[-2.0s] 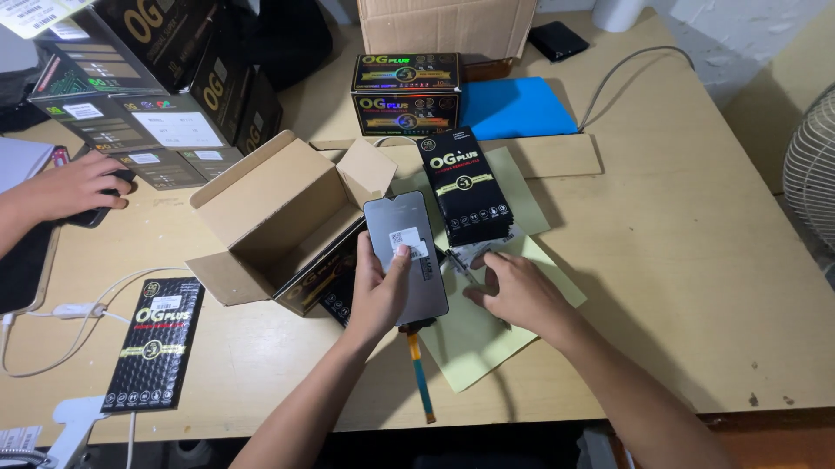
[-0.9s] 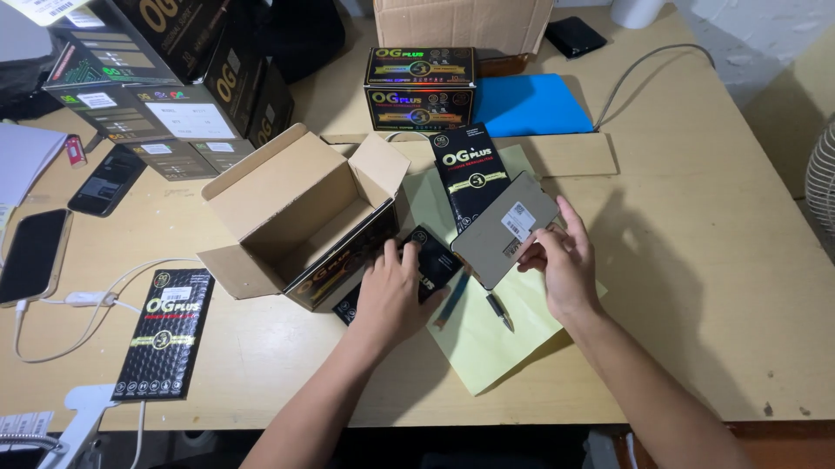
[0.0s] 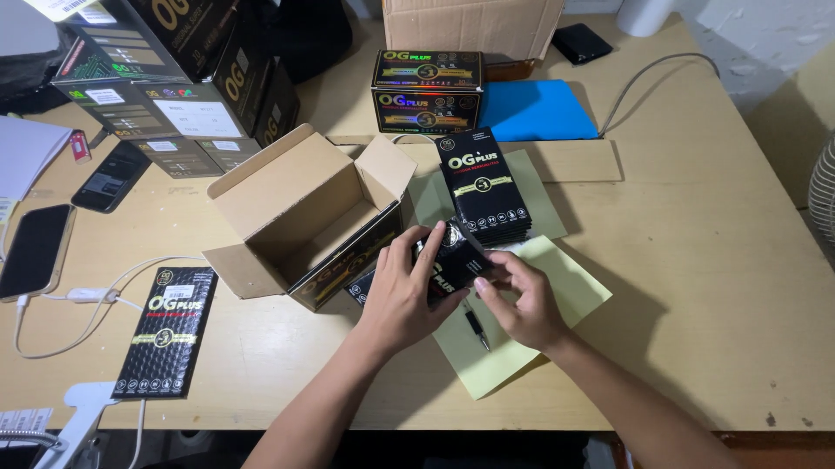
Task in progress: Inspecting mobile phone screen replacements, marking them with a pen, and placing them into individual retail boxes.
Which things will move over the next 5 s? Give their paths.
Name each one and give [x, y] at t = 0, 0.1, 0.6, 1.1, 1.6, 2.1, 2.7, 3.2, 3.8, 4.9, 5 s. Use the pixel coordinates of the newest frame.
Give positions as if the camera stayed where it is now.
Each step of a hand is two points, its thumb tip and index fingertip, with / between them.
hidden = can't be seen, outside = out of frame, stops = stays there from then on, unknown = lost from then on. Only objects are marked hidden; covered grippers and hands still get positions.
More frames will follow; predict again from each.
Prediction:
black OG Plus bubble sleeve: [424, 270] [428, 269] [369, 237] [363, 225] [322, 258] stops
pen with black grip: [474, 323] [474, 323] [474, 323] [474, 323] [315, 335] [428, 222] hidden hidden hidden [408, 239] [408, 239]
yellow barcode sticker sheet: [519, 319] [519, 319] [519, 319] [509, 301] [504, 316] [501, 334] stops
black OG Plus bubble sleeve: [481, 181] [481, 181] [481, 181] [481, 181] [481, 181] [482, 184] [507, 194] [432, 257] [439, 268] [458, 311] [459, 311]
left hand: [461, 294]/[442, 220] [461, 295]/[438, 215] [344, 276]/[355, 272] [339, 233]/[340, 212] [327, 359]/[320, 355] [427, 254]/[426, 242] [427, 235]/[425, 241] [451, 272]/[391, 181] [466, 301]/[477, 226] [498, 354]/[484, 292] [498, 332]/[483, 291]
right hand: [482, 285]/[481, 260] [486, 281]/[486, 258] [495, 266]/[503, 232] [417, 394]/[408, 365] [438, 357]/[424, 335] [504, 253]/[497, 240] [532, 221]/[541, 202] [459, 326]/[458, 288] [506, 262]/[493, 273] [662, 199]/[646, 200] [650, 197]/[635, 190]

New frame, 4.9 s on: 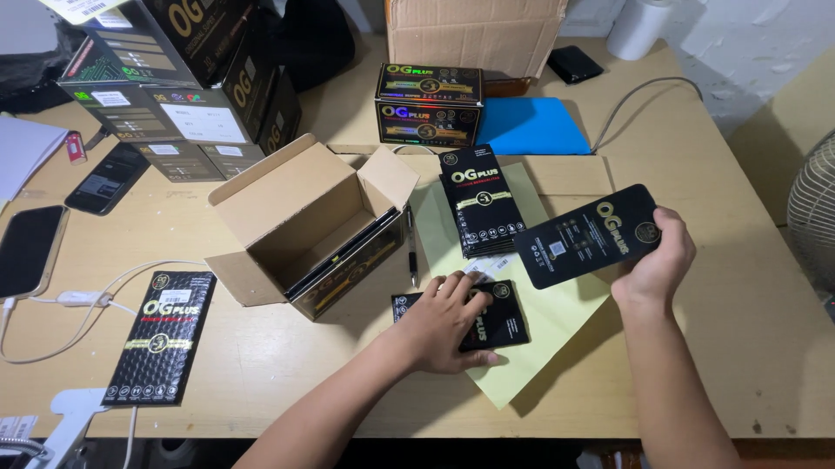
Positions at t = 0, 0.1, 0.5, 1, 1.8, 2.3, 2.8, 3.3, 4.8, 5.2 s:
black OG Plus bubble sleeve: [461, 319] [462, 319] [415, 318] stops
phone replacement screen with flex cable: [590, 236] [580, 235] [496, 247] [476, 242] [462, 240] [456, 223] [455, 233] [456, 231] [466, 228] [484, 241]
left hand: [500, 362]/[485, 300] [500, 340]/[484, 300] [445, 250]/[456, 230] [442, 243]/[446, 221] [427, 265]/[430, 250] [428, 268]/[426, 245] [423, 270]/[426, 245] [433, 265]/[437, 248] [423, 224]/[454, 229] [447, 253]/[468, 219]
right hand: [657, 214]/[642, 214] [646, 211]/[632, 205] [568, 234]/[547, 230] [528, 255]/[522, 255] [504, 296]/[508, 294] [536, 280]/[539, 280] [524, 303]/[534, 298] [533, 266]/[537, 267] [555, 227]/[561, 219] [483, 301]/[473, 265]

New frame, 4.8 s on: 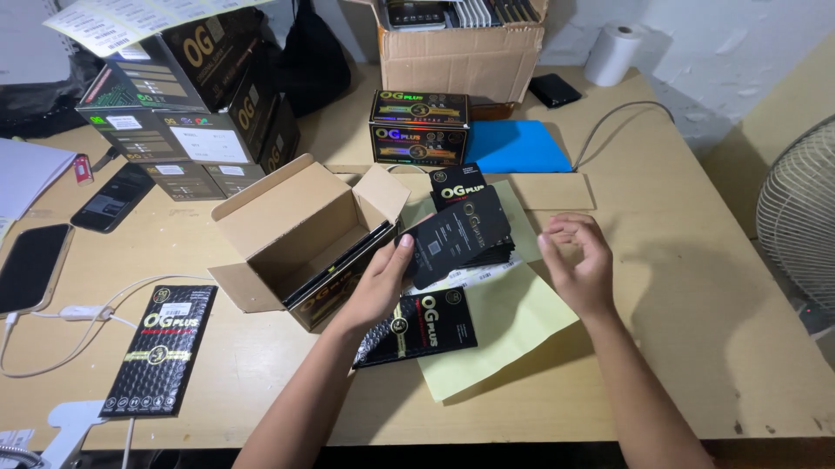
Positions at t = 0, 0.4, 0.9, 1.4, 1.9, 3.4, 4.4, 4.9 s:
phone replacement screen with flex cable: [454, 237] [471, 250] [479, 252] [515, 284] [478, 233] [491, 232] [546, 194] [521, 207]
left hand: [415, 233]/[444, 239] [437, 260]/[456, 230] [419, 259]/[444, 274] [446, 268]/[478, 274] [444, 267]/[459, 258] [491, 310]/[481, 306] [487, 326]/[502, 324] [472, 305]/[490, 303]
right hand: [537, 237]/[542, 229] [472, 307]/[462, 273] [550, 264]/[550, 212] [547, 266]/[553, 254] [496, 296]/[493, 295] [501, 288]/[494, 286] [556, 239]/[546, 239] [524, 261]/[518, 257]

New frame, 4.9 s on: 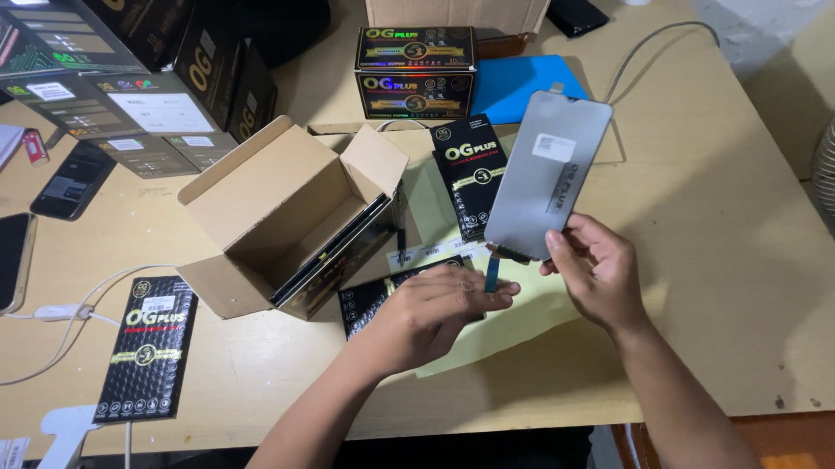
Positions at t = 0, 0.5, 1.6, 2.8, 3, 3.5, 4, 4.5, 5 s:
yellow barcode sticker sheet: [502, 313] [502, 313] [502, 313] [491, 324] [494, 324] [524, 317] [521, 323] [516, 321] [515, 317]
phone replacement screen with flex cable: [548, 176] [483, 238] [484, 233] [425, 200] [431, 200] [458, 216] [447, 216] [420, 198] [415, 191]
left hand: [491, 306]/[513, 305] [497, 288]/[512, 295] [448, 254]/[451, 246] [396, 215]/[422, 223] [400, 220]/[423, 229] [425, 231]/[439, 249] [421, 231]/[433, 252] [393, 217]/[412, 227] [384, 216]/[402, 224]
right hand: [548, 238]/[541, 233] [517, 264]/[494, 270] [508, 288]/[503, 292] [472, 259]/[485, 247] [500, 290]/[501, 263] [492, 272]/[491, 256] [474, 266]/[495, 245] [466, 274]/[481, 275] [437, 318]/[451, 318]

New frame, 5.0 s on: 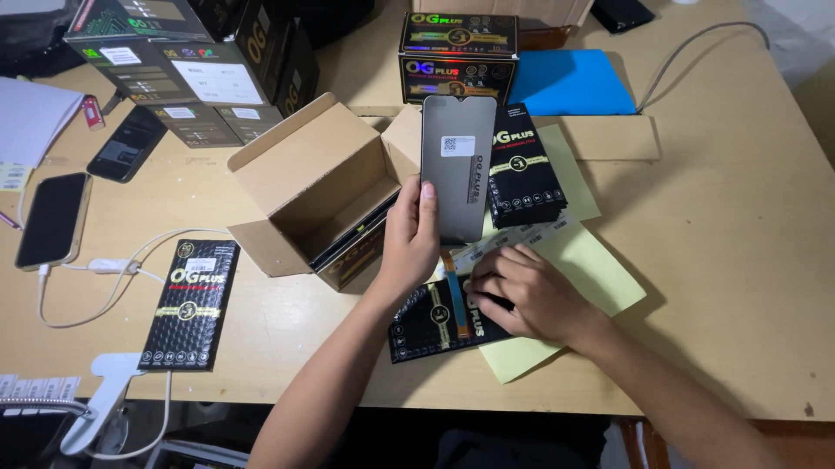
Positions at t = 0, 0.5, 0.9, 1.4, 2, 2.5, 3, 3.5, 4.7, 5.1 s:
phone replacement screen with flex cable: [457, 169] [464, 172] [470, 177] [473, 181] [470, 179] [473, 180] [468, 178] [457, 175] [528, 221] [526, 222]
left hand: [425, 191]/[441, 201] [430, 194]/[438, 208] [437, 199]/[444, 207] [443, 203]/[445, 212] [439, 199]/[444, 212] [441, 202]/[447, 215] [436, 202]/[442, 211] [427, 204]/[444, 206] [493, 243]/[496, 252] [492, 242]/[501, 251]
right hand: [470, 295]/[483, 296] [465, 269]/[464, 257] [463, 269]/[468, 255] [473, 270]/[469, 256] [467, 263]/[467, 255] [460, 258]/[468, 260] [462, 264]/[470, 273] [474, 271]/[483, 274] [525, 223]/[545, 226] [547, 216]/[557, 211]

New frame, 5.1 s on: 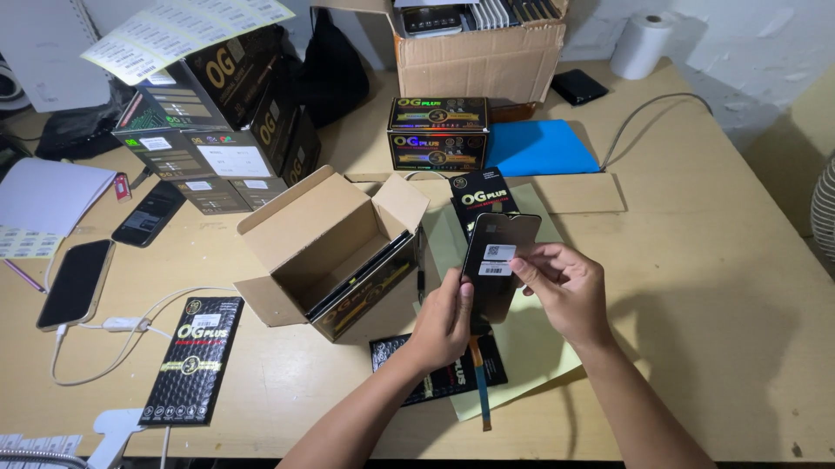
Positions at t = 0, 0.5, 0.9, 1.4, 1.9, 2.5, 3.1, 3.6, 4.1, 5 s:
pen with black grip: [421, 267] [421, 267] hidden hidden hidden [563, 263] [571, 309] [562, 314] [560, 317] [560, 322]
phone replacement screen with flex cable: [497, 267] [504, 269] [407, 219] [401, 226] [387, 232] [419, 252] [485, 291] [478, 294] stops
left hand: [468, 285]/[477, 294] [465, 285]/[481, 268] [387, 235]/[400, 220] [404, 242]/[399, 223] [392, 237]/[384, 227] [407, 241]/[419, 244] [482, 299]/[472, 272] [480, 304]/[470, 278] [480, 304]/[469, 276] [478, 304]/[471, 289]
right hand: [514, 260]/[524, 256] [514, 268]/[514, 270] [450, 320]/[451, 304] [424, 335]/[448, 340] [434, 301]/[442, 308] [509, 283]/[514, 273] [517, 287]/[538, 307] [511, 287]/[532, 310] stops

